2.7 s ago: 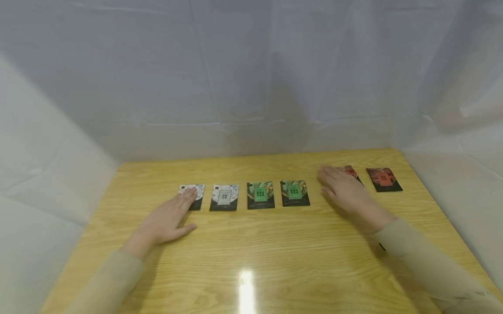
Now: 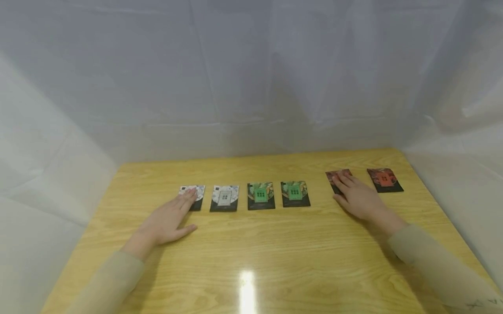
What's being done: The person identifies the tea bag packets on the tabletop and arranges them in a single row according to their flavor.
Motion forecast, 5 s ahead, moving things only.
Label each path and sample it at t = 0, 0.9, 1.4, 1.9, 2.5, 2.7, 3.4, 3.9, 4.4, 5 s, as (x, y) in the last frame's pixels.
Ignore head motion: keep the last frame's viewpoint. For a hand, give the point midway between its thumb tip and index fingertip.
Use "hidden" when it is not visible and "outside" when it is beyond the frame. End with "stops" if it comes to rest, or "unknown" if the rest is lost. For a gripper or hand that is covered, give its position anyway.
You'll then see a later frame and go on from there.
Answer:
red tea bag packet: (343, 181) (336, 187) (332, 190) stops
right hand: (324, 186) (317, 191) (313, 194) (311, 195) (310, 194) (311, 193) (330, 181) (340, 177) (351, 177) (360, 177)

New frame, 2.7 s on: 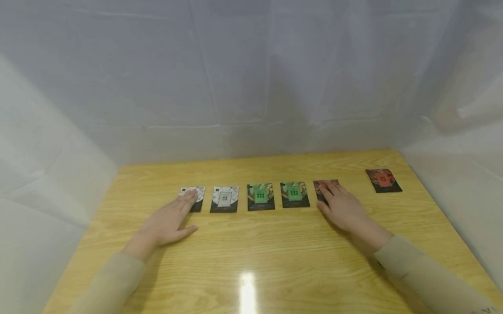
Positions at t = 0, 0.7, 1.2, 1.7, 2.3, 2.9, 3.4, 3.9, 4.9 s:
red tea bag packet: (384, 181) (384, 181) (384, 181) (384, 181) (384, 181) (383, 181) (382, 181) (378, 182) (367, 188)
right hand: (310, 193) (329, 181) (339, 178) (350, 178) (359, 177) (361, 181) (360, 181) (356, 184) (345, 191)

